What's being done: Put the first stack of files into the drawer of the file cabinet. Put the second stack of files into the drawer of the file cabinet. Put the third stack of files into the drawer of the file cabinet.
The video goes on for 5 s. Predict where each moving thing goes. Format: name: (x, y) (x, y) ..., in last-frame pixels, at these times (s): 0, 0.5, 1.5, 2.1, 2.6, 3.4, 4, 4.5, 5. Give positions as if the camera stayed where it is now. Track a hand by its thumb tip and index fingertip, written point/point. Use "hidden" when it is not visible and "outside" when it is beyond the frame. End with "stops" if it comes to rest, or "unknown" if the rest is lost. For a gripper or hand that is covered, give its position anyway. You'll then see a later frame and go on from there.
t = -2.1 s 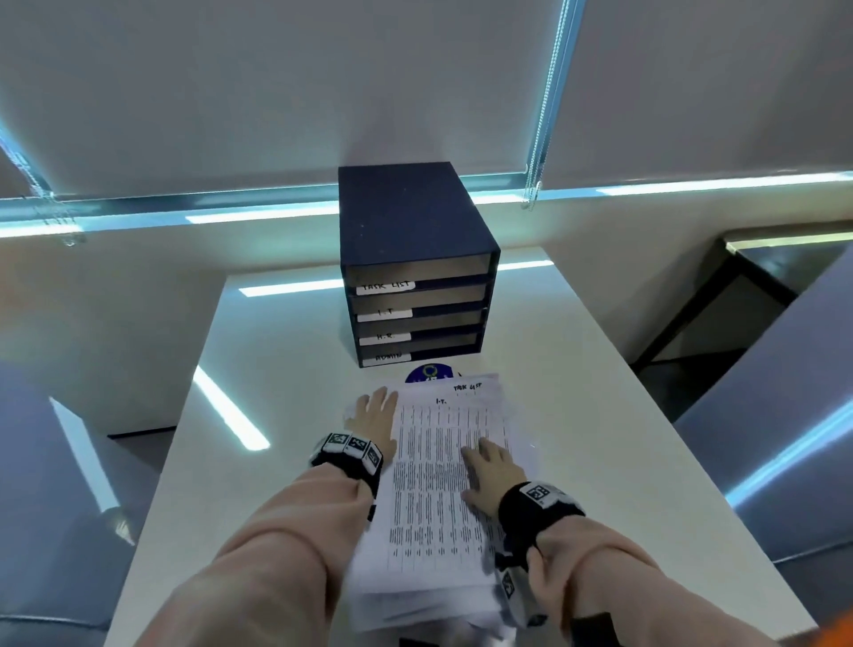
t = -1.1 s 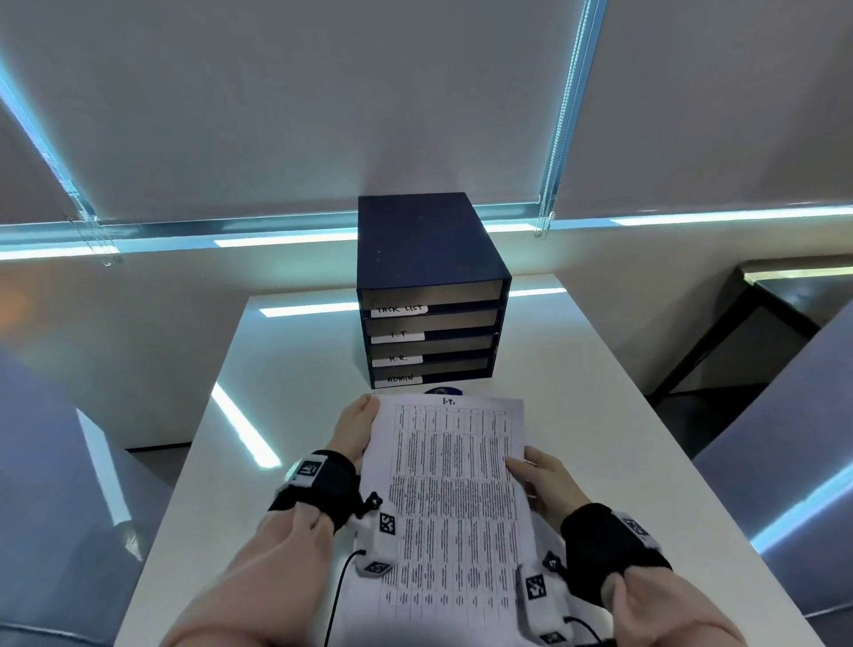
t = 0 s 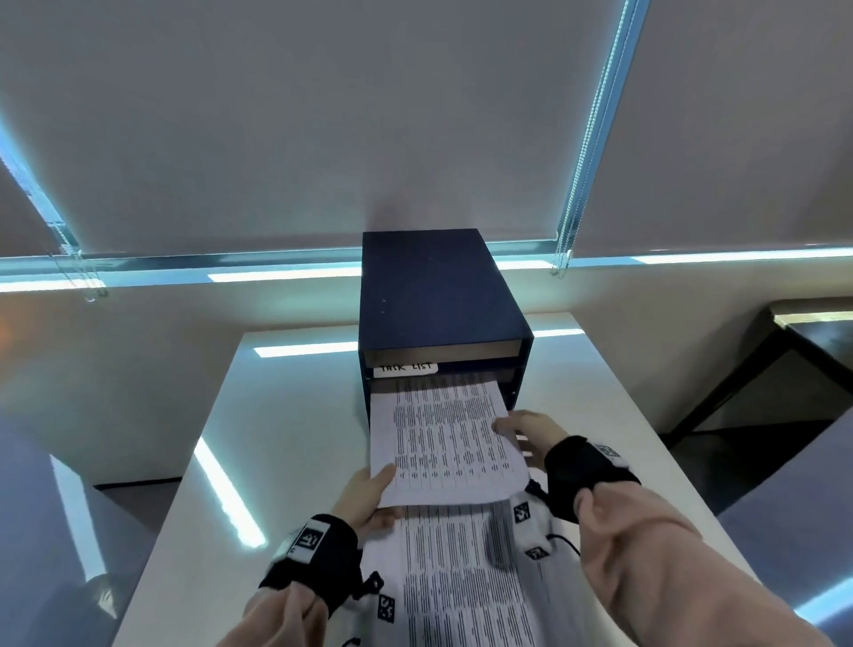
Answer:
printed papers marked Task List: (460, 584) (460, 584) outside outside (460, 535) (442, 336) hidden hidden hidden
printed papers marked H.R.: hidden hidden hidden hidden (458, 560) (458, 560) (458, 560) (466, 618) (460, 577)
left hand: (393, 466)/(401, 472) (397, 401)/(389, 391) (422, 515)/(410, 518) (372, 474)/(382, 466) (383, 389)/(369, 396) (404, 379)/(402, 376) (409, 492)/(404, 471) (420, 541)/(420, 499) (406, 453)/(394, 443)
right hand: (494, 427)/(493, 428) (484, 385)/(479, 375) (523, 546)/(537, 510) (521, 539)/(513, 532) (520, 501)/(514, 484) (502, 373)/(505, 371) (519, 483)/(505, 476) (541, 551)/(520, 512) (507, 531)/(515, 525)

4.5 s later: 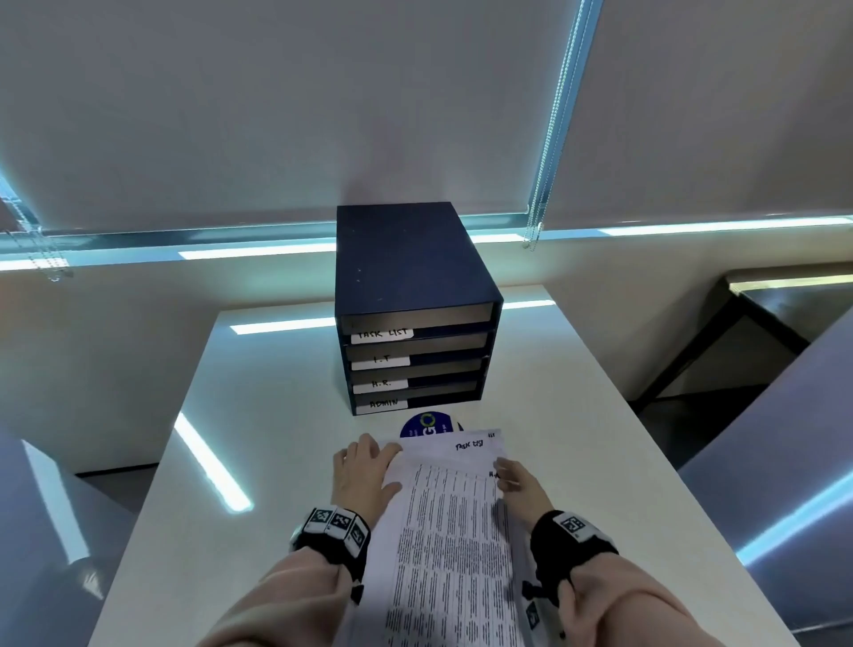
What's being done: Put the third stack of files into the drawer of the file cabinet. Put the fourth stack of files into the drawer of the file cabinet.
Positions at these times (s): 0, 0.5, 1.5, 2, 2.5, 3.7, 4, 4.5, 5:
printed papers marked H.R.: (443, 554) (435, 513) (430, 450) (409, 379) hidden hidden hidden hidden hidden
printed papers marked Admin: hidden hidden (440, 569) (440, 569) (440, 569) (438, 543) (437, 541) (435, 472) (428, 432)
left hand: (401, 496)/(399, 459) (384, 412)/(373, 406) (362, 422)/(365, 432) (365, 411)/(355, 409) (374, 386)/(376, 386) (358, 434)/(385, 443) (354, 435)/(377, 446) (369, 442)/(377, 448) (376, 451)/(373, 437)
right hand: (514, 501)/(495, 468) (481, 482)/(490, 478) (491, 473)/(479, 465) (459, 404)/(468, 408) (455, 385)/(446, 377) (491, 486)/(491, 472) (482, 481)/(498, 468) (492, 466)/(489, 469) (466, 410)/(472, 407)

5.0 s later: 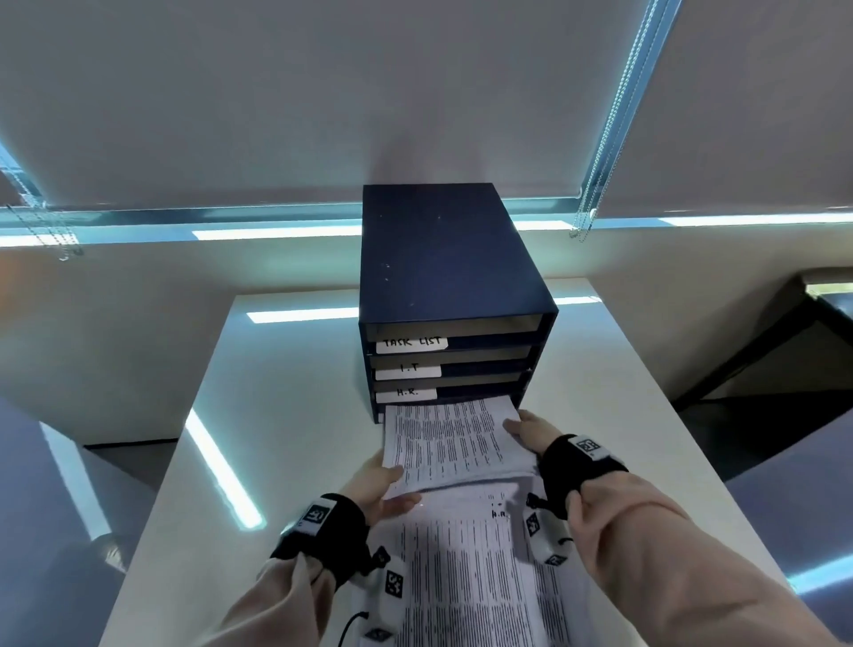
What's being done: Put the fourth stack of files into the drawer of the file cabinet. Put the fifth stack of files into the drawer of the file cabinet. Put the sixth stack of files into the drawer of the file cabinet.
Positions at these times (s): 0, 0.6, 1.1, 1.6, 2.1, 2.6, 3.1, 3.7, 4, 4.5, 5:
printed papers marked H.R.: (456, 580) (456, 580) (456, 580) (451, 542) (452, 516) (458, 474) (455, 418) hidden hidden hidden hidden
printed papers marked I.T.: hidden hidden hidden hidden hidden (483, 586) (483, 586) (483, 586) (483, 586) (471, 548) (470, 535)
left hand: (400, 472)/(396, 453) (407, 416)/(410, 414) (437, 545)/(418, 503) (434, 494)/(426, 475) (379, 462)/(403, 466) (396, 435)/(405, 436) (400, 456)/(404, 453) (415, 401)/(416, 402) (447, 540)/(441, 499) (401, 449)/(417, 453) (382, 441)/(399, 446)
right hand: (502, 428)/(507, 422) (484, 412)/(478, 401) (526, 495)/(523, 503) (516, 551)/(526, 533) (531, 529)/(535, 511) (541, 549)/(548, 508) (511, 418)/(522, 400) (486, 388)/(478, 383) (531, 472)/(521, 470) (538, 526)/(548, 502) (544, 554)/(525, 526)

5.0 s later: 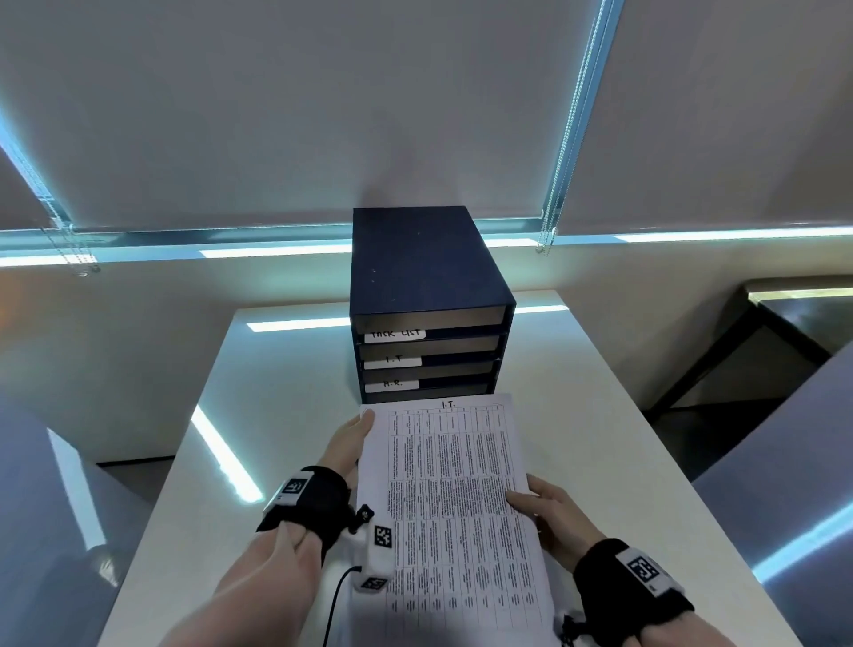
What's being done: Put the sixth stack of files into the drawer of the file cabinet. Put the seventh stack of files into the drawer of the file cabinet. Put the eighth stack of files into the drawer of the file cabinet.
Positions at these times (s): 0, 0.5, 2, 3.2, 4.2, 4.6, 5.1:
printed papers marked I.T.: (448, 502) (451, 433) hidden hidden hidden hidden hidden
printed papers marked Task List: (452, 447) (452, 447) (448, 551) (437, 516) (450, 370) (432, 334) hidden
left hand: (369, 415)/(385, 422) (392, 408)/(398, 413) (388, 513)/(383, 465) (360, 401)/(376, 400) (399, 395)/(406, 386) (390, 348)/(394, 347) (398, 439)/(392, 438)
right hand: (506, 500)/(492, 482) (504, 445)/(513, 425) (522, 520)/(516, 510) (498, 490)/(486, 482) (506, 356)/(497, 341) (477, 341)/(480, 337) (476, 431)/(473, 437)

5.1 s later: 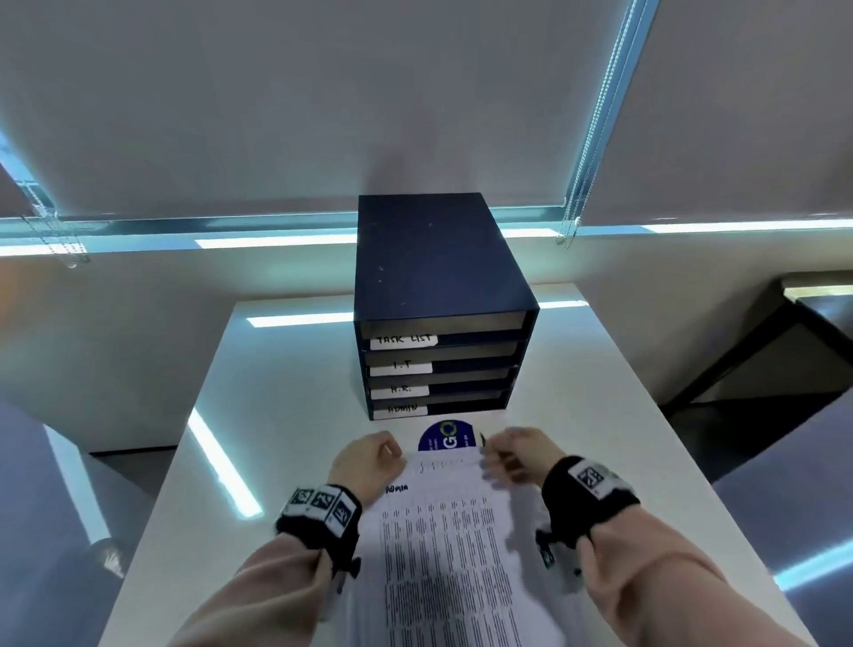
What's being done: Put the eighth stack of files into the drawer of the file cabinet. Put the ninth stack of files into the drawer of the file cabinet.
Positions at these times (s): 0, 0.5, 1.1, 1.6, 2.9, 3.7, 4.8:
printed papers marked Admin: (450, 580) (459, 605) (456, 559) (450, 523) hidden hidden hidden
printed papers marked H.R.: hidden hidden hidden (458, 621) (458, 621) (463, 597) (449, 525)
left hand: (406, 457)/(400, 455) (399, 490)/(395, 495) (370, 431)/(383, 414) (376, 421)/(370, 423) (390, 414)/(397, 418) (403, 526)/(388, 496) (379, 452)/(394, 449)
right hand: (491, 448)/(489, 455) (521, 533)/(529, 506) (519, 516)/(505, 495) (509, 533)/(510, 504) (475, 409)/(465, 409) (526, 536)/(528, 516) (519, 453)/(523, 449)

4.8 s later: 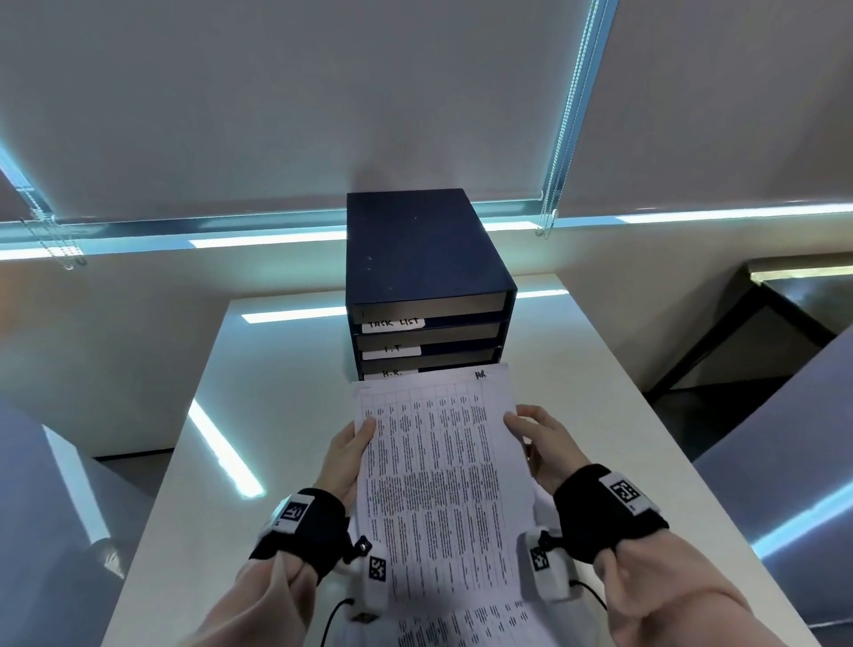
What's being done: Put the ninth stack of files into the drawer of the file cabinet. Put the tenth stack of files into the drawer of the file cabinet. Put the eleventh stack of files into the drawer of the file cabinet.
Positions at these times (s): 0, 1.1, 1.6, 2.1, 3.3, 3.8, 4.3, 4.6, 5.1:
printed papers marked H.R.: (440, 487) (431, 372) hidden hidden hidden hidden hidden hidden hidden
printed papers marked I.T.: (460, 627) (460, 627) (460, 627) (447, 538) (447, 436) (432, 362) hidden hidden hidden
printed papers marked Task List: hidden hidden hidden hidden (434, 564) (434, 564) (434, 564) (434, 564) (438, 544)
left hand: (373, 424)/(387, 422) (387, 380)/(374, 380) (408, 461)/(390, 453) (407, 465)/(404, 472) (385, 386)/(363, 392) (385, 389)/(388, 384) (391, 358)/(391, 362) (405, 504)/(392, 476) (413, 453)/(411, 445)
right hand: (502, 420)/(506, 417) (473, 375)/(478, 370) (469, 412)/(461, 415) (493, 505)/(500, 490) (513, 444)/(503, 430) (470, 367)/(485, 366) (455, 348)/(446, 342) (496, 478)/(497, 481) (489, 507)/(505, 505)

